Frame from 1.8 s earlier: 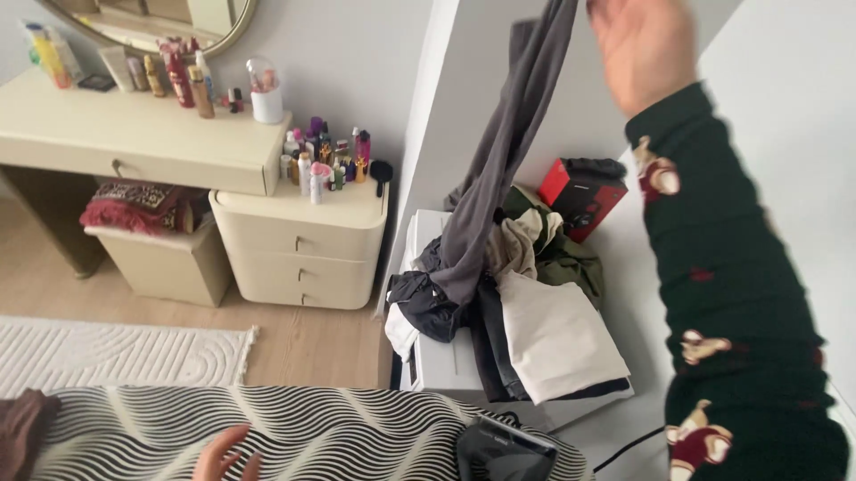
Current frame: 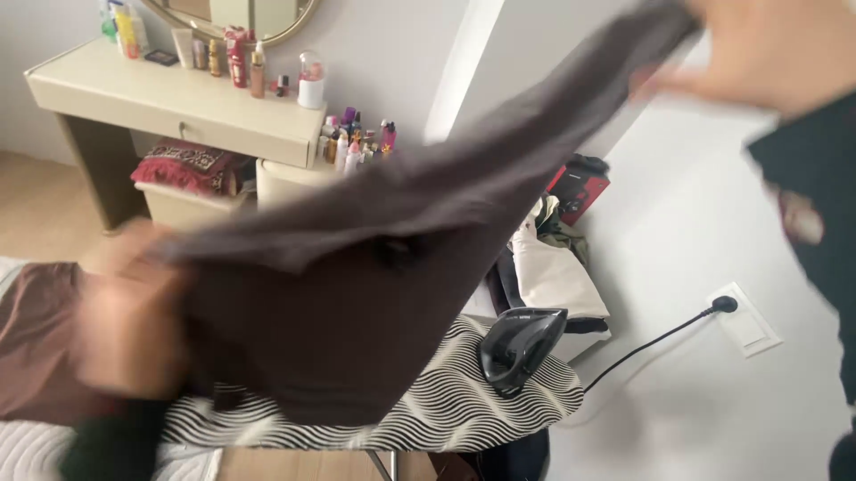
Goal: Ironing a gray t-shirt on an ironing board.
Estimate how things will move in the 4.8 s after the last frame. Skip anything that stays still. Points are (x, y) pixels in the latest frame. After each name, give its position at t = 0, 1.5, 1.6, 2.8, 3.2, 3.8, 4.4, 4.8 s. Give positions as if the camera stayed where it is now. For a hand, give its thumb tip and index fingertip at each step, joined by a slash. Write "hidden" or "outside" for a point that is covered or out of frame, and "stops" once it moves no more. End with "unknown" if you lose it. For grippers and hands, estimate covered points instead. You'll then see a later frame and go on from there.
gray t-shirt: (381, 254) (286, 405) (283, 410) (302, 397) (296, 416) (316, 350) (361, 236) (354, 187)
left hand: (181, 269)/(186, 248) (172, 436)/(145, 428) outside outside outside (157, 390)/(149, 375) (221, 147)/(223, 152) (230, 90)/(228, 96)
right hand: (638, 98)/(663, 26) (392, 465)/(419, 448) outside/(412, 476) outside outside (500, 354)/(502, 352) (500, 181)/(505, 180) (507, 151)/(511, 146)

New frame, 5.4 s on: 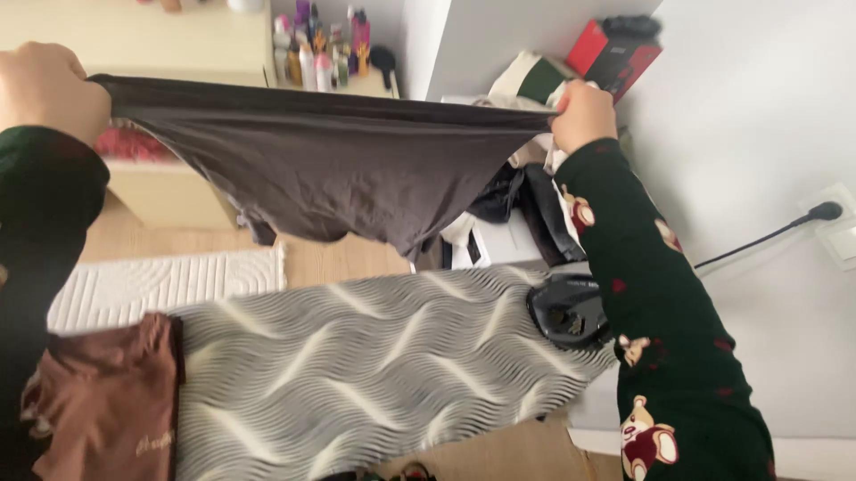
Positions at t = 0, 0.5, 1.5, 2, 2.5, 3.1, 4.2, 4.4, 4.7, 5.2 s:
gray t-shirt: (350, 160) (358, 380) (351, 259) (334, 195) (335, 215) (357, 393) (355, 393) (341, 389) (342, 385) (339, 377)
left hand: (79, 112)/(70, 109) outside (89, 250)/(105, 240) unknown
right hand: (555, 121)/(562, 113) (538, 436)/(538, 410) (553, 209)/(548, 201) (559, 107)/(554, 102) (595, 197)/(595, 192) (513, 480)/(513, 465) (469, 281)/(469, 287) (470, 279)/(470, 285) (459, 293)/(473, 307) (476, 415)/(478, 410)

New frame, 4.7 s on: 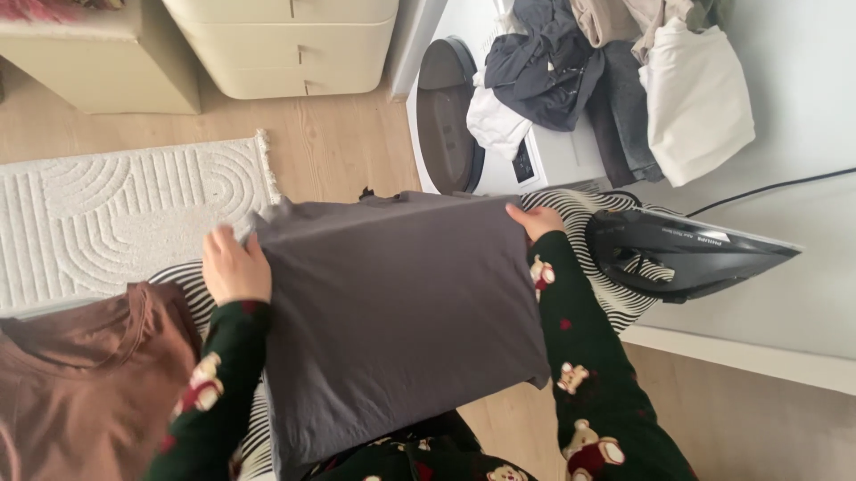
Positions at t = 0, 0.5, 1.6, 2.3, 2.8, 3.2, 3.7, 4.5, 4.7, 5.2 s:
gray t-shirt: (399, 318) (393, 309) (407, 317) (387, 290) (368, 294) (375, 299) (386, 285) (375, 286) (363, 290) (368, 281)
black steam iron: (679, 254) (679, 254) (679, 254) (679, 254) (679, 254) (679, 254) (663, 234) (386, 373) (431, 348) (371, 337)
left hand: (254, 239)/(230, 237) (277, 397)/(265, 405) (270, 298)/(262, 303) (226, 205)/(215, 204) (353, 351)/(327, 309) (284, 403)/(253, 393) (259, 366)/(247, 382) (250, 382)/(240, 399) (243, 387)/(233, 403) (246, 392)/(233, 408)
right hand: (509, 211)/(523, 224) (528, 332)/(526, 325) (526, 233)/(527, 237) (505, 167)/(508, 167) (447, 322)/(475, 285) (594, 305)/(641, 299) (658, 251)/(673, 248) (418, 373)/(415, 357) (458, 357)/(458, 332) (405, 346)/(404, 323)

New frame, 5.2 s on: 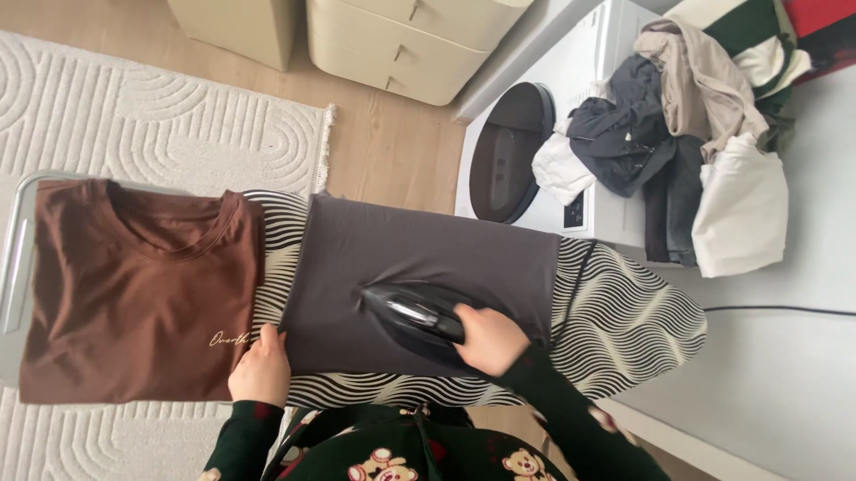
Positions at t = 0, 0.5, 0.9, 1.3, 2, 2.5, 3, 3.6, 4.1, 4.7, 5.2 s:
gray t-shirt: (421, 274) (430, 289) (412, 288) (411, 290) (418, 276) (424, 280) (412, 287) (384, 272) (389, 264) (484, 156) (468, 313)
black steam iron: (431, 323) (463, 328) (469, 307) (432, 272) (384, 306) (406, 346) (496, 389) (662, 361) (707, 361) stops
left hand: (284, 337)/(269, 348) (342, 184)/(307, 185) (310, 166)/(304, 182) (318, 235)/(291, 229) (273, 297)/(265, 305) (286, 298)/(275, 304) (286, 301)/(273, 308) (291, 295)/(262, 318) (304, 309)/(292, 320) (345, 111)/(355, 111) (299, 396)/(306, 387)
right hand: (455, 341)/(458, 320) (485, 354)/(491, 325) (476, 327)/(495, 308) (442, 292)/(458, 273) (406, 335)/(417, 311) (428, 377)/(432, 348) (507, 421)/(513, 400) (654, 364)/(660, 343) (595, 353)/(611, 338) (701, 164)/(696, 162) (658, 409)/(645, 397)

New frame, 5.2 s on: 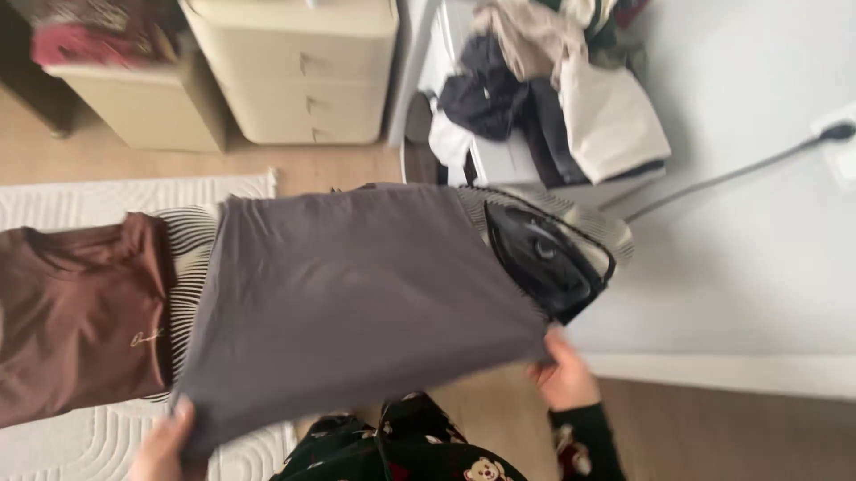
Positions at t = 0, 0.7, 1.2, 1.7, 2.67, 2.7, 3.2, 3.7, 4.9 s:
gray t-shirt: (358, 297) (338, 284) (370, 306) (372, 315) (342, 319) (340, 319) (346, 314) (339, 310) (333, 294)
black steam iron: (542, 261) (542, 261) (543, 274) (474, 299) (459, 283) (456, 282) (440, 318) (378, 281) (347, 274)
left hand: (182, 404)/(193, 396) (324, 358)/(312, 362) (447, 240)/(461, 230) (445, 238)/(450, 229) (244, 227)/(204, 242) (245, 227)/(210, 240) (214, 212)/(201, 225) (206, 212)/(191, 221) (186, 237)/(185, 243)
right hand: (553, 329)/(541, 323) (551, 298)/(565, 286) (537, 282)/(546, 278) (468, 322)/(477, 319) (451, 295)/(470, 301) (448, 291)/(467, 297) (439, 329)/(454, 334) (377, 292)/(400, 295) (363, 290)/(387, 281)

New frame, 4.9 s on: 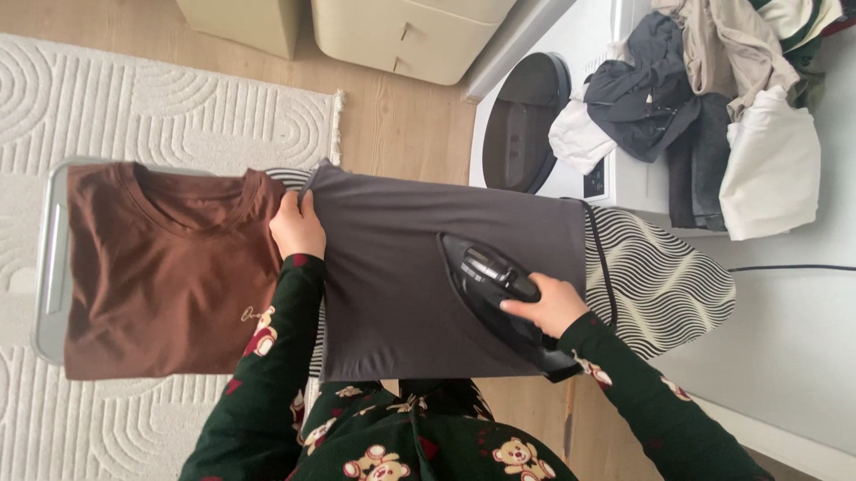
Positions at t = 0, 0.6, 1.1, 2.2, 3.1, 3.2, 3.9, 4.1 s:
gray t-shirt: (435, 281) (439, 285) (434, 285) (431, 282) (418, 277) (414, 275) (493, 198) (543, 179)
black steam iron: (502, 294) (447, 289) (418, 304) (455, 401) (685, 312) (699, 317) stops
left hand: (307, 193)/(301, 198) (304, 197)/(293, 199) (310, 229)/(290, 236) (301, 350)/(298, 359) (317, 342)/(292, 355) (319, 355)/(299, 363) (300, 197)/(280, 157) (275, 166)/(271, 145)
right hand: (502, 307)/(518, 297) (447, 301)/(462, 278) (419, 316)/(436, 289) (471, 421)/(467, 375) (673, 295)/(687, 300) (668, 307)/(688, 301) (691, 166)/(670, 159) (792, 162)/(764, 143)

